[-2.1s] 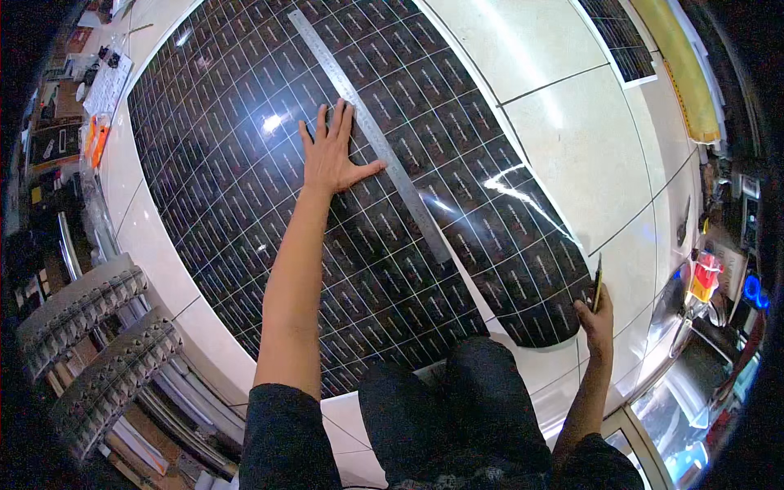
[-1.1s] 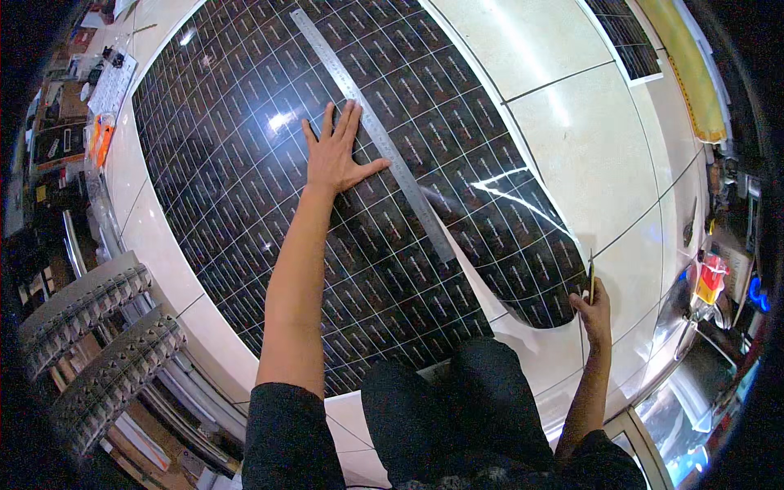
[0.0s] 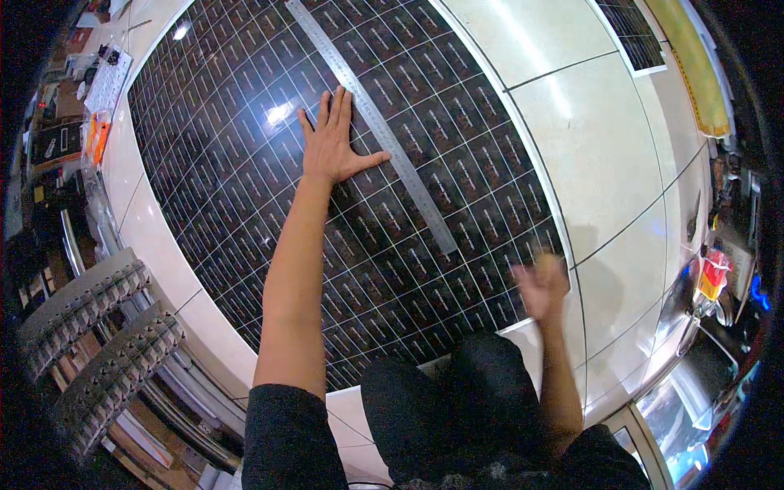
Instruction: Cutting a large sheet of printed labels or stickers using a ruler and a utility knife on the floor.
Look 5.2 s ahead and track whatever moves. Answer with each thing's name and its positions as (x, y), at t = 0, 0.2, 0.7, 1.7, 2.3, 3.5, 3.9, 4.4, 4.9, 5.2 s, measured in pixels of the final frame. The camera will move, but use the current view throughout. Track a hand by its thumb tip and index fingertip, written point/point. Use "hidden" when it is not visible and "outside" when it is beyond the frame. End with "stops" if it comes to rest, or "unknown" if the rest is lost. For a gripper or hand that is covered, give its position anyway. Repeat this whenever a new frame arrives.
long steel ruler: (381, 127) (378, 125) (375, 118) (364, 111) (373, 123) (368, 116) stops
yellow utility knife: (544, 261) (447, 243) (460, 239) (470, 263) (471, 264) (475, 265) (475, 265) (476, 264) (473, 256) (471, 252)
left hand: (386, 156)/(347, 91) (387, 159)/(352, 94) (376, 133)/(350, 91) (316, 49)/(306, 30) stops
right hand: (515, 266)/(531, 258) (436, 250)/(457, 254) (442, 249)/(463, 258) (447, 265)/(470, 272) (447, 266)/(469, 275) (453, 268)/(472, 276) (452, 266)/(472, 276) (454, 266)/(471, 276) (450, 258)/(469, 269) (448, 256)/(467, 267)

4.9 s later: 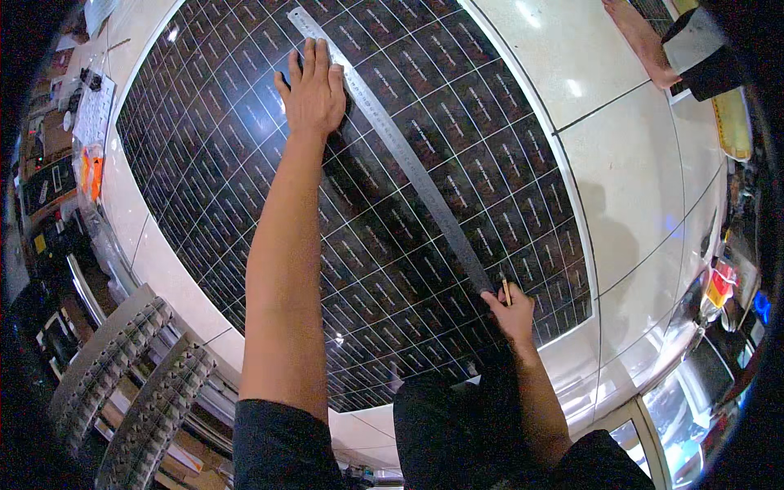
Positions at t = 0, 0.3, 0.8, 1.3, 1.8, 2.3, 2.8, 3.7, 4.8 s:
yellow utility knife: (506, 290) (504, 287) (498, 280) (499, 277) (492, 202) (346, 42) (340, 36) (335, 35) hidden
left hand: (336, 66)/(319, 40) (338, 66)/(317, 40) (355, 109)/(324, 51) (392, 161)/(344, 74) (399, 166)/(344, 79) (402, 171)/(346, 80) (404, 171)/(351, 81) unknown
right hand: (484, 293)/(501, 302) (483, 292)/(499, 301) (479, 288)/(496, 295) (479, 286)/(495, 294) (490, 215)/(493, 186) (350, 55)/(349, 35) (342, 69)/(347, 30) (340, 62)/(344, 26) (346, 74)/(355, 45)

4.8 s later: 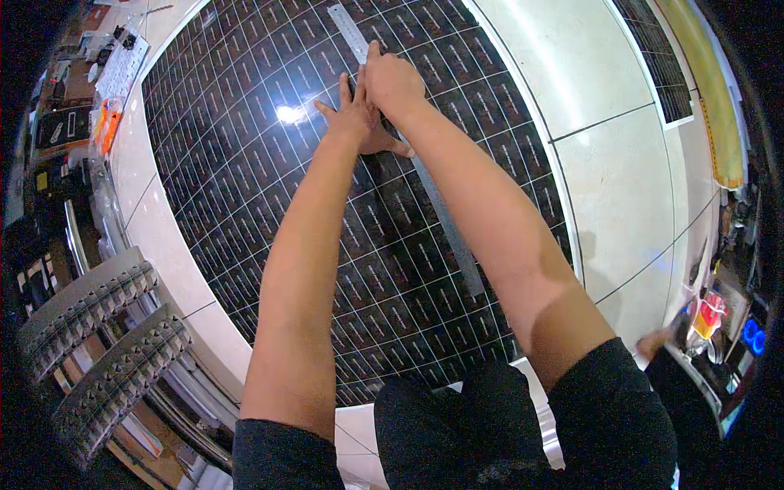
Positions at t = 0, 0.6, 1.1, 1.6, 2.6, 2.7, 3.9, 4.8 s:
long steel ruler: (415, 158) (414, 155) hidden hidden (421, 157) (421, 157) (397, 123) (364, 88)
yellow utility knife: hidden hidden (434, 158) (454, 198) (510, 249) (515, 251) (579, 157) (506, 9)
left hand: (406, 159)/(380, 79) (400, 143)/(367, 69) unknown
right hand: (371, 69)/(382, 46) (408, 125)/(409, 95) (441, 192)/(441, 156) (461, 238)/(460, 198) (483, 285)/(513, 241) (485, 286)/(522, 241) (578, 174)/(581, 157) (515, 21)/(520, 11)

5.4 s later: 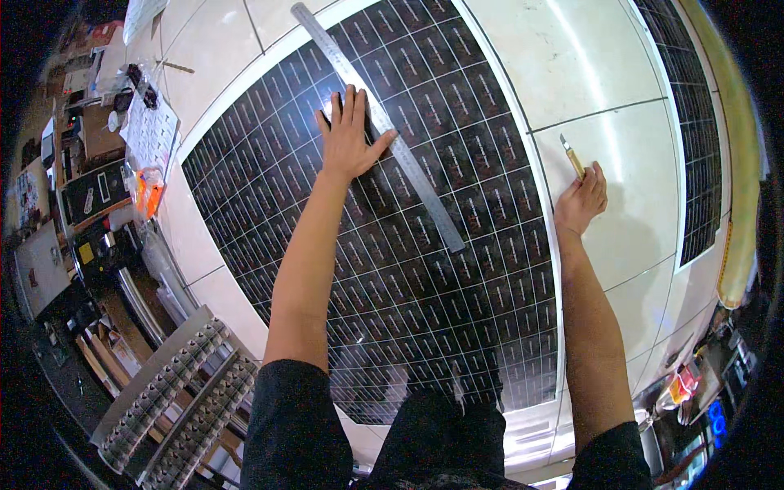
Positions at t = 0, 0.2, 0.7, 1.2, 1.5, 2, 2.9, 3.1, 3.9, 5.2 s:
long steel ruler: (387, 130) (389, 134) (391, 151) (396, 165) (400, 163) (400, 163) (400, 163) (400, 163) (387, 137) (378, 111)
yellow utility knife: (573, 159) (573, 158) (573, 154) (558, 246) (566, 240) (568, 243) (572, 241) (572, 237) (454, 230) (462, 245)
strip of black printed sticker sheet: (497, 213) (497, 213) (497, 213) (497, 213) (512, 199) (515, 208) (517, 212) (517, 210) (509, 227) (509, 227)
left hand: (390, 128)/(359, 89) (390, 133)/(368, 92) (397, 172)/(379, 141) (391, 168)/(377, 137) unknown
right hand: (579, 178)/(586, 167) (578, 178)/(585, 168) (577, 173)/(585, 163) (562, 263)/(567, 252) (550, 252)/(569, 243) (541, 271)/(549, 248) (551, 264)/(558, 249) (553, 258)/(561, 252) (440, 245)/(458, 242) (445, 254)/(467, 268)

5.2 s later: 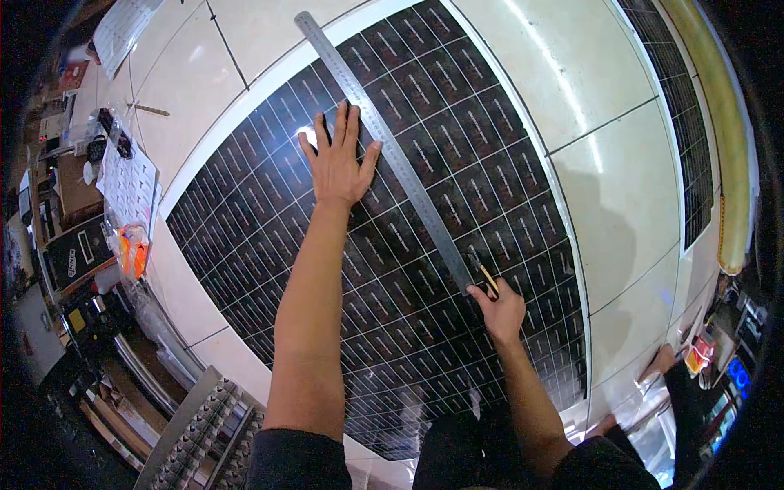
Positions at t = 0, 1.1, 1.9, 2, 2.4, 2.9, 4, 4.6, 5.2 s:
yellow utility knife: (486, 276) (487, 274) (485, 264) (486, 263) (420, 109) (343, 33) (333, 44) (349, 65) (376, 107)
left hand: (379, 144)/(354, 108) (377, 141)/(353, 105) (397, 180)/(352, 97) (397, 177)/(351, 93) (402, 181)/(351, 96) (405, 185)/(353, 98) unknown
right hand: (470, 288)/(493, 298) (469, 287)/(492, 296) (467, 281)/(489, 287) (467, 282)/(490, 288) (430, 137)/(432, 108) (353, 50)/(354, 35) (341, 59)/(347, 47) (355, 90)/(361, 64) (383, 139)/(388, 107)

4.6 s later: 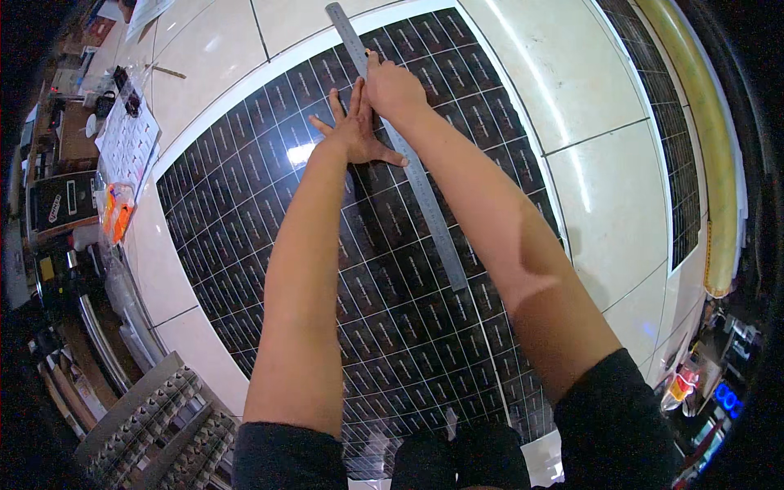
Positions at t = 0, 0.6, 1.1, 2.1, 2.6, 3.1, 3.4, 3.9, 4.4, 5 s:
yellow utility knife: (369, 54) (388, 93) (413, 145) (467, 279) (581, 271) (575, 279) (552, 200) (519, 119) (531, 119) (534, 124)
strip of black printed sticker sheet: (484, 272) (484, 272) (484, 272) (484, 272) (518, 272) (517, 270) (514, 270) (510, 263) (513, 252) (508, 252)
right hand: (370, 77)/(379, 56) (390, 124)/(399, 96) (424, 184)/(425, 149) (478, 324)/(477, 285) (545, 290)/(583, 269) (547, 299)/(579, 283) (527, 224)/(549, 223) (497, 154)/(531, 140) (509, 146)/(540, 133) (513, 144)/(543, 138)

